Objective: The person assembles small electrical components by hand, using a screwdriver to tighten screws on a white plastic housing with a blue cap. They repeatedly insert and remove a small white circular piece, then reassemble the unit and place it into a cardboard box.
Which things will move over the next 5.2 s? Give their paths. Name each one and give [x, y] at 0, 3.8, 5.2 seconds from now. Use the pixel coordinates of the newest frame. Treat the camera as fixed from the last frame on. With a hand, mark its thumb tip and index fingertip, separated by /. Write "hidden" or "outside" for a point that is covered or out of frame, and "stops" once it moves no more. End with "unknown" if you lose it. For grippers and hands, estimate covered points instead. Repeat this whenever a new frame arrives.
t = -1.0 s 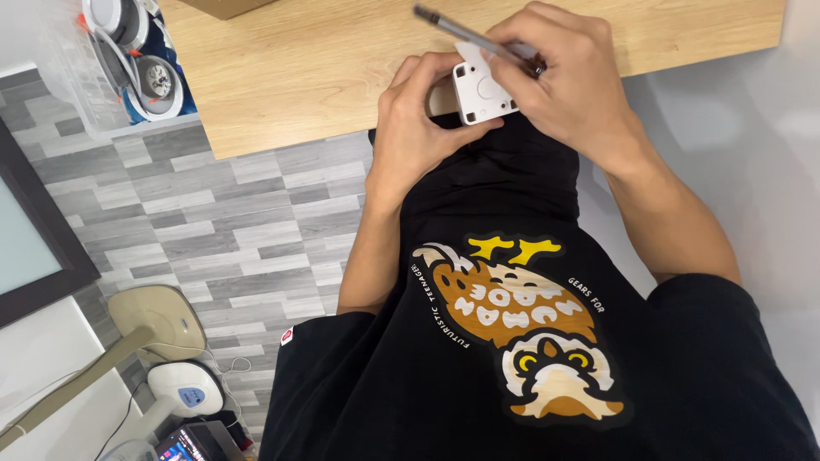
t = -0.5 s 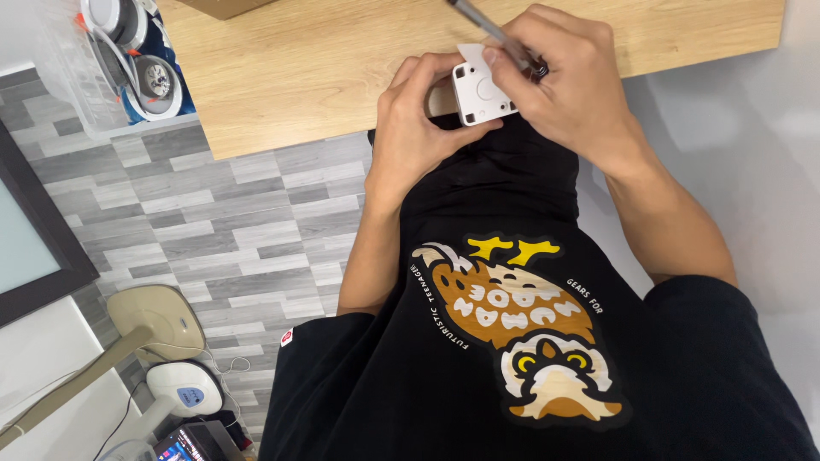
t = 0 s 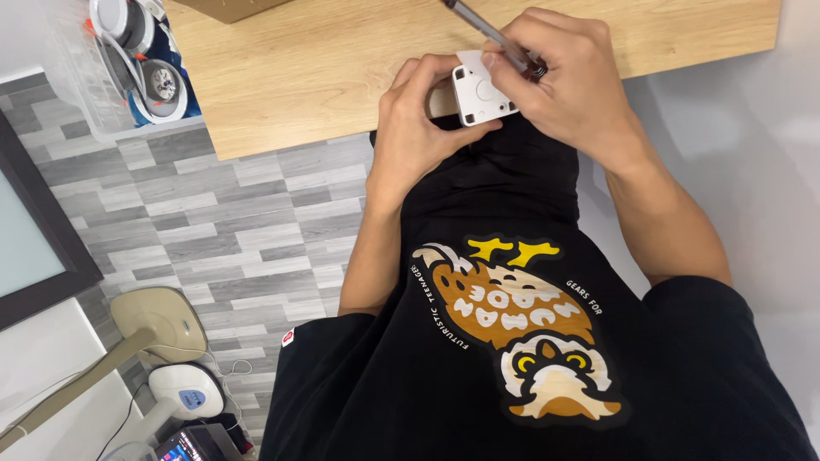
orange-handled screwdriver: [521, 59] outside [550, 26]
thin white semicircular piece: [471, 59] outside outside
right hand: [490, 49]/[507, 66] [498, 1]/outside [494, 23]/[510, 12]

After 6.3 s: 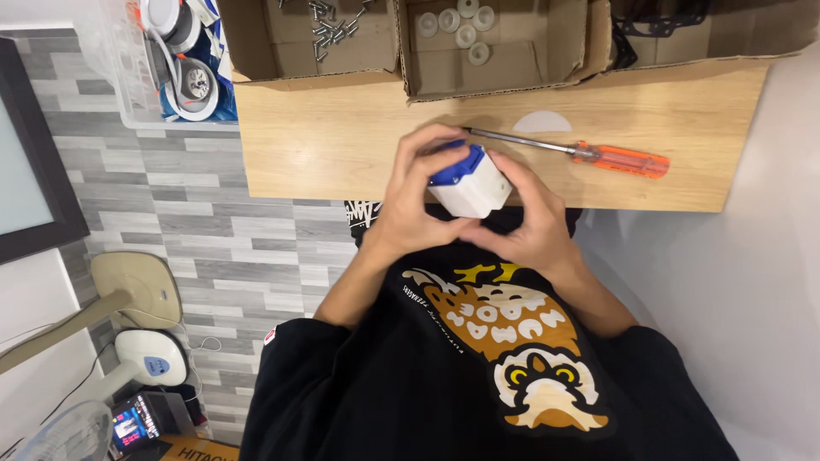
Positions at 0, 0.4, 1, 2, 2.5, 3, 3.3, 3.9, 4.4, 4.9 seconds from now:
white housing with blue cap: [469, 183] [466, 186] [466, 179] [487, 181] [475, 183] [476, 186] [480, 201] [472, 186] stops
left hand: [480, 209]/[462, 148] [465, 213]/[474, 168] [490, 197]/[469, 184] [474, 206]/[501, 206] [514, 211]/[491, 174] [500, 201]/[496, 176] [483, 207]/[502, 199] [492, 208]/[502, 171] [487, 201]/[498, 191] [471, 192]/[477, 188]
right hand: [467, 232]/[497, 158] [457, 204]/[477, 163] [465, 197]/[482, 157] [462, 202]/[488, 160] [474, 193]/[488, 161] [471, 190]/[486, 158] [461, 210]/[485, 160] [466, 203]/[487, 160] [460, 197]/[484, 160] [457, 202]/[484, 158]

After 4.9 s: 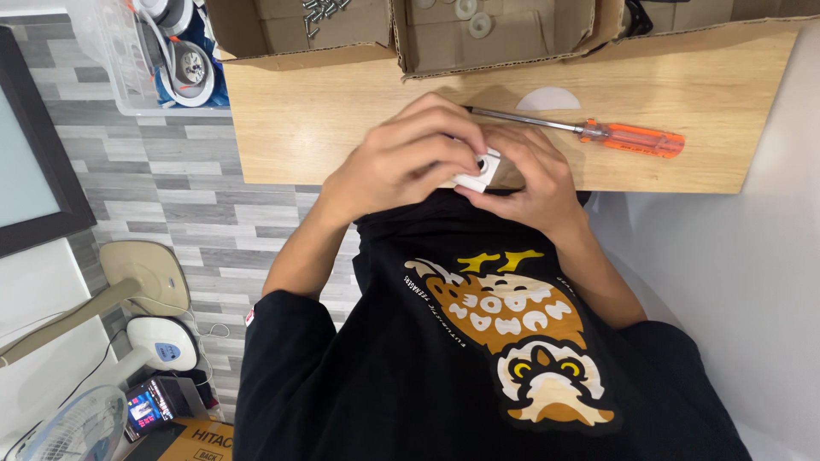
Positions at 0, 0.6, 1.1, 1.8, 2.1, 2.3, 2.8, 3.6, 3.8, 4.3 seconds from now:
orange-handled screwdriver: [574, 128] [574, 128] [574, 128] [574, 128] [574, 128] [572, 129] [646, 140] [612, 171] [608, 172] [600, 174]
white housing with blue cap: [474, 170] [465, 159] [466, 158] [466, 175] [467, 183] [451, 168] [435, 139] [463, 131] stops
small white round plug: hidden [402, 96] [432, 74] [472, 45] stops
left hand: [469, 171]/[476, 166] [417, 98]/[395, 107] [436, 42]/[441, 52] [479, 190]/[503, 192] [446, 192]/[483, 198] [428, 196]/[472, 180] [450, 177]/[450, 126] [496, 156]/[477, 111] stops
right hand: [456, 183]/[484, 135] [455, 184]/[480, 134] [454, 184]/[481, 134] [499, 194]/[531, 134] [611, 148]/[644, 120] [622, 142]/[648, 129] [727, 173]/[747, 162] [697, 179]/[707, 171] [701, 183]/[691, 174] [644, 197]/[675, 195]

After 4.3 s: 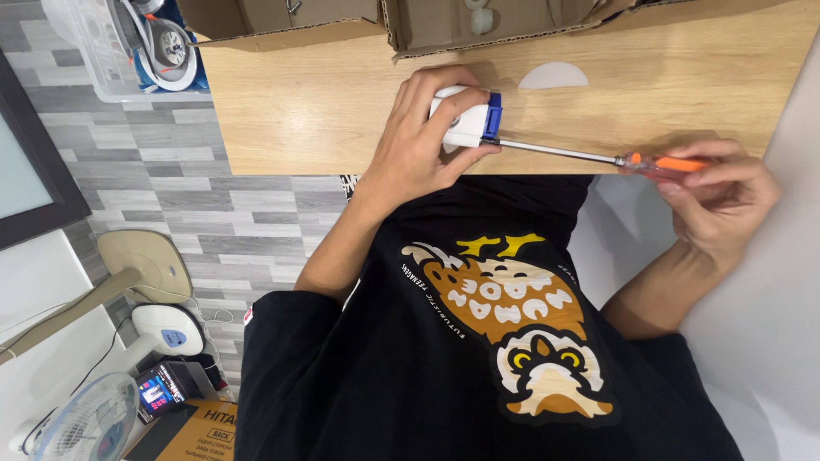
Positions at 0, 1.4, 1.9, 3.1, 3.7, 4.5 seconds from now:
orange-handled screwdriver: [615, 160] [617, 158] [624, 165] [604, 188] [608, 191] [609, 193]
left hand: [500, 146]/[483, 96] [500, 145]/[482, 95] [488, 141]/[485, 98] [476, 156]/[476, 108] stops
right hand: [660, 182]/[694, 180] [675, 175]/[683, 153] [663, 183]/[684, 164] [656, 192]/[681, 182] [669, 192]/[690, 185] [663, 199]/[687, 195]

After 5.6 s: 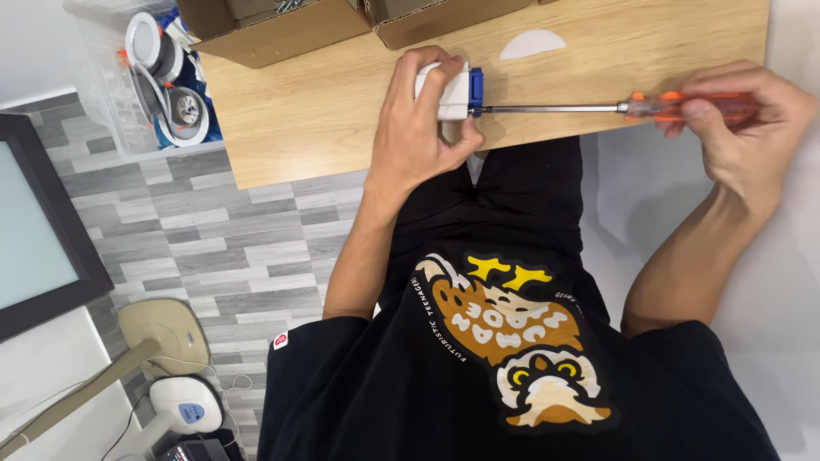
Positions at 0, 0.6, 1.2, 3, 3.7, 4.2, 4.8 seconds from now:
orange-handled screwdriver: [620, 108] [618, 105] [621, 103] [644, 100] [648, 100] [631, 122] [621, 126]
left hand: [466, 117]/[457, 65] [466, 115]/[460, 63] [471, 115]/[463, 64] [336, 21]/[312, 26] [485, 121]/[463, 64] [476, 109]/[460, 88] [465, 108]/[471, 82]
right hand: [685, 95]/[691, 91] [666, 102]/[683, 92] [671, 95]/[688, 88] [716, 146]/[726, 110] [752, 104]/[758, 98] [736, 110]/[740, 102] [717, 106]/[718, 101]

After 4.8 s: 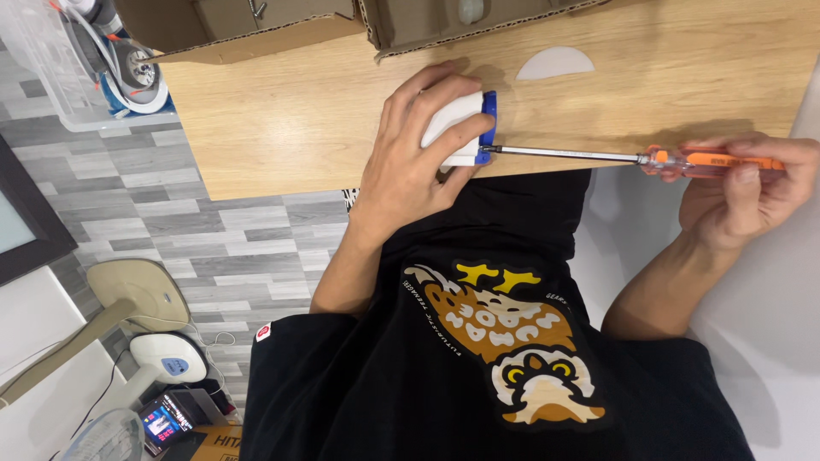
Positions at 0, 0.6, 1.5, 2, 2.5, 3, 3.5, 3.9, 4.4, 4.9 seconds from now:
orange-handled screwdriver: [637, 159] [618, 163] [622, 162] stops
right hand: [744, 161]/[744, 149] [689, 185]/[702, 159] [674, 182]/[702, 170] [681, 176]/[699, 157] [684, 167]/[687, 151] [709, 151]/[682, 152] [670, 207]/[707, 142] [675, 184]/[696, 168] [697, 155]/[689, 153] [667, 182]/[699, 156]

